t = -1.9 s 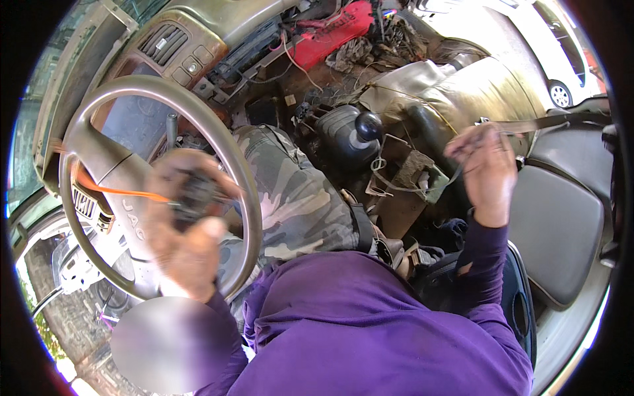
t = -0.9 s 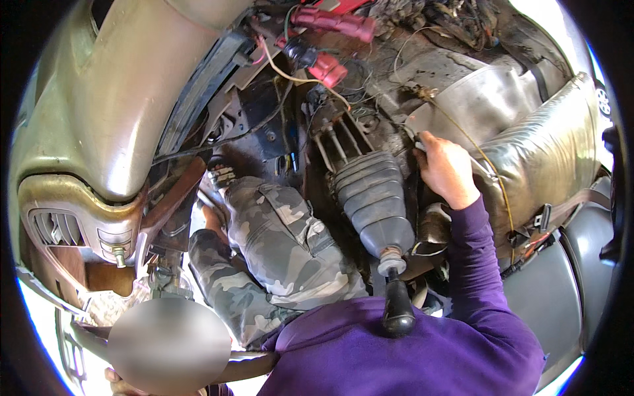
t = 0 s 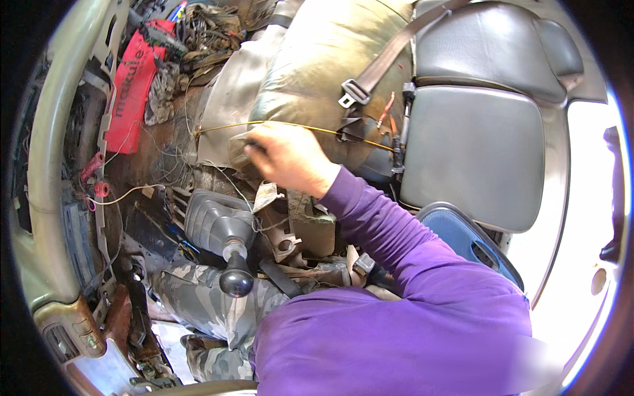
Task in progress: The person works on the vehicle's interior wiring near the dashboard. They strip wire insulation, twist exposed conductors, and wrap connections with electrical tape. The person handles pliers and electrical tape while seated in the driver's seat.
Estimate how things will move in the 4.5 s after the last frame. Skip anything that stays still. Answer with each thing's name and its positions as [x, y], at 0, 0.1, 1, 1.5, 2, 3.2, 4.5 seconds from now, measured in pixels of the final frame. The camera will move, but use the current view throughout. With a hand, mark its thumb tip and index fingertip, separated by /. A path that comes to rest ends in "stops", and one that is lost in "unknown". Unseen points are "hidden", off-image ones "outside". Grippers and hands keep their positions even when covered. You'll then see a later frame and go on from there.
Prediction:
short orange wire: hidden hidden [87, 346] outside outside outside hidden
small black relay: hidden hidden [148, 366] outside outside outside hidden
left hand: [102, 342]/[81, 342] [111, 355]/[88, 354] [152, 355]/[117, 367] outside outside outside outside
right hand: [247, 151]/[253, 144] [281, 134]/[289, 128] [212, 179]/[222, 181] [141, 227]/[139, 197] [83, 296]/[78, 251] [186, 213]/[191, 177] [199, 255]/[201, 250]

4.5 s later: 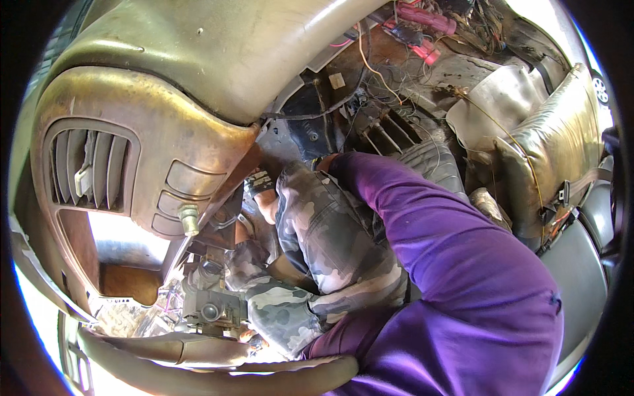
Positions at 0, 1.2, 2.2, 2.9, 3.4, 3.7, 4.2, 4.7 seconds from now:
short orange wire: hidden hidden hidden hidden [379, 355] [373, 345] [396, 339] [395, 340]
small black relay: hidden hidden hidden [232, 380] [384, 350] [364, 344] [370, 340] [371, 341]
roll of black electrical tape: hidden hidden hidden [438, 358] [436, 347] [415, 358] [410, 341] [417, 339]
left hand: [138, 334]/[139, 329] [110, 337]/[110, 330] [173, 332]/[170, 328] [236, 373]/[221, 371] [411, 349]/[418, 332] [388, 344]/[385, 337] [393, 336]/[391, 340] [395, 338]/[391, 341]
right hand: [316, 170]/[319, 167] [311, 161]/[312, 158] [336, 136]/[341, 126] [437, 371]/[436, 339] [446, 365]/[440, 348] [421, 363]/[427, 350] [414, 343]/[416, 346] [421, 340]/[426, 337]

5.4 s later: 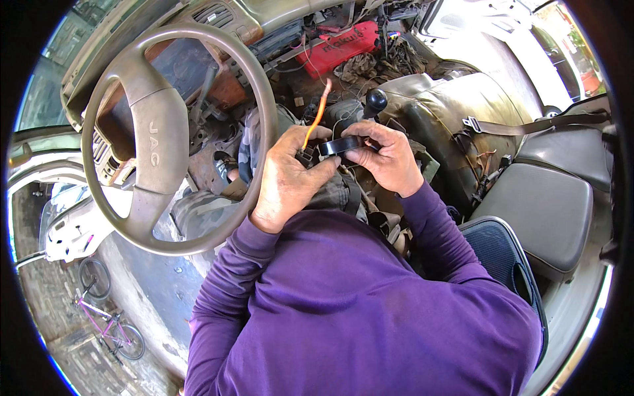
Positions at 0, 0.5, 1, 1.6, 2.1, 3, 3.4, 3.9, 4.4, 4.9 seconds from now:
short orange wire: [319, 115] [317, 117] [314, 120] [328, 125] [324, 126] [316, 128] [316, 130] [317, 128] [313, 134] [315, 136]
left hand: [334, 160]/[327, 139] [333, 163]/[327, 144] [336, 166]/[332, 145] [339, 173]/[340, 148] [337, 171]/[340, 150] [326, 158]/[338, 158] [324, 159]/[336, 161] [323, 158]/[336, 158] [326, 157]/[321, 139] [327, 155]/[325, 150]
right hand: [346, 155]/[342, 136] [351, 154]/[345, 130] [351, 154]/[346, 133] [353, 146]/[350, 129] [348, 150]/[344, 129] [349, 155]/[343, 136] [347, 158]/[343, 138] [345, 159]/[341, 140] [353, 155]/[351, 136] [357, 160]/[350, 145]

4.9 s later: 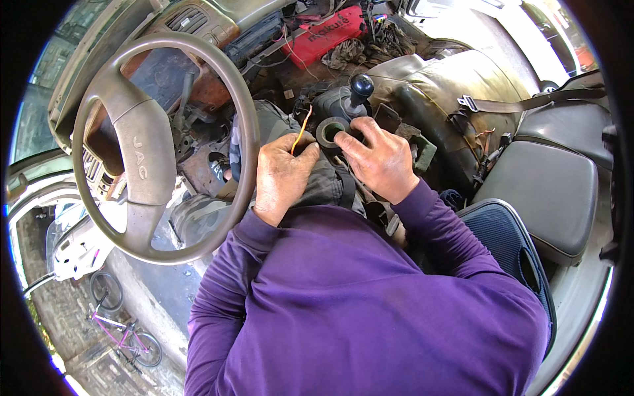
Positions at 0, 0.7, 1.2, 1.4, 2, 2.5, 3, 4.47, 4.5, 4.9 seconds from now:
short orange wire: [301, 130] [265, 124] [297, 127] [280, 124] [298, 126] [272, 120] [274, 120] [313, 107] [316, 107] [311, 100]
small black relay: hidden hidden hidden hidden hidden [300, 173] [306, 179] [306, 159] [308, 161] [303, 159]
roll of black electrical tape: [333, 132] [333, 147] [331, 141] [332, 142] [330, 137] [332, 150] [343, 141] [421, 79] [400, 79] [317, 94]
left hand: [314, 148]/[312, 143] [309, 153]/[314, 153] [313, 153]/[311, 153] [311, 153]/[313, 154] [314, 155]/[311, 153] [307, 156]/[310, 156] [308, 158]/[322, 153] [301, 138]/[312, 148] [303, 138]/[314, 149] [284, 127]/[314, 132]
right hand: [347, 151]/[337, 136] [343, 158]/[341, 136] [345, 159]/[337, 143] [344, 159]/[339, 139] [344, 156]/[335, 142] [339, 163]/[338, 141] [348, 153]/[344, 134] [423, 92]/[417, 83] [395, 95]/[390, 83] [304, 128]/[308, 102]

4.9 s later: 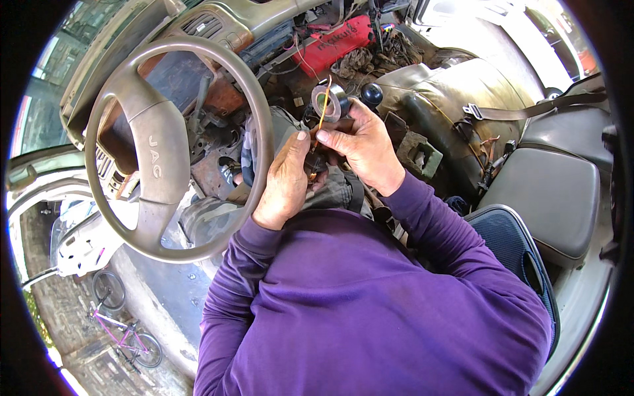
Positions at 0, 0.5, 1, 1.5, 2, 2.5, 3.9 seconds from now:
short orange wire: [324, 107] [364, 76] [305, 132] [316, 175] [306, 173] [322, 140] hidden
roll of black electrical tape: [330, 101] [370, 63] [310, 127] [331, 121] [336, 131] [337, 146] [343, 144]
left hand: [298, 132]/[326, 137] [310, 150]/[310, 137] [325, 173]/[341, 160] [301, 145]/[311, 131] [312, 148]/[309, 135] [317, 148]/[318, 140] [330, 157]/[326, 154]
right hand: [317, 133]/[321, 109] [367, 90]/[363, 75] [326, 142]/[311, 131] [339, 132]/[328, 132] [345, 138]/[333, 137] [344, 155]/[335, 149] [362, 183]/[340, 150]

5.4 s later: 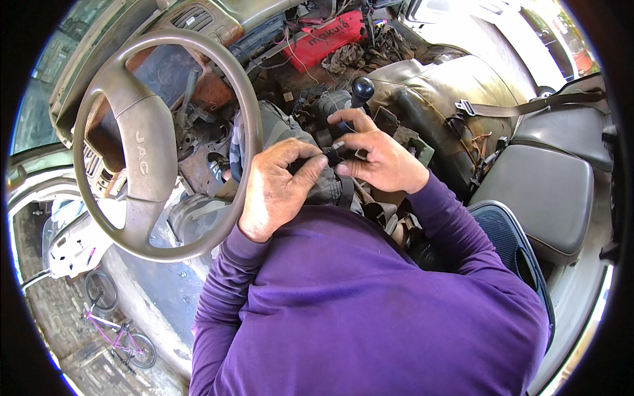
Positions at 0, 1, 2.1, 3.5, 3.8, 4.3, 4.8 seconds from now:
roll of black electrical tape: [335, 154] [335, 163] [337, 140] [328, 141] [337, 174] [333, 171] [333, 172]
right hand: [338, 174]/[335, 158] [330, 184]/[321, 166] [334, 173]/[333, 154] [343, 185]/[324, 152] [347, 204]/[328, 181] [340, 205]/[333, 187] [338, 204]/[342, 189]

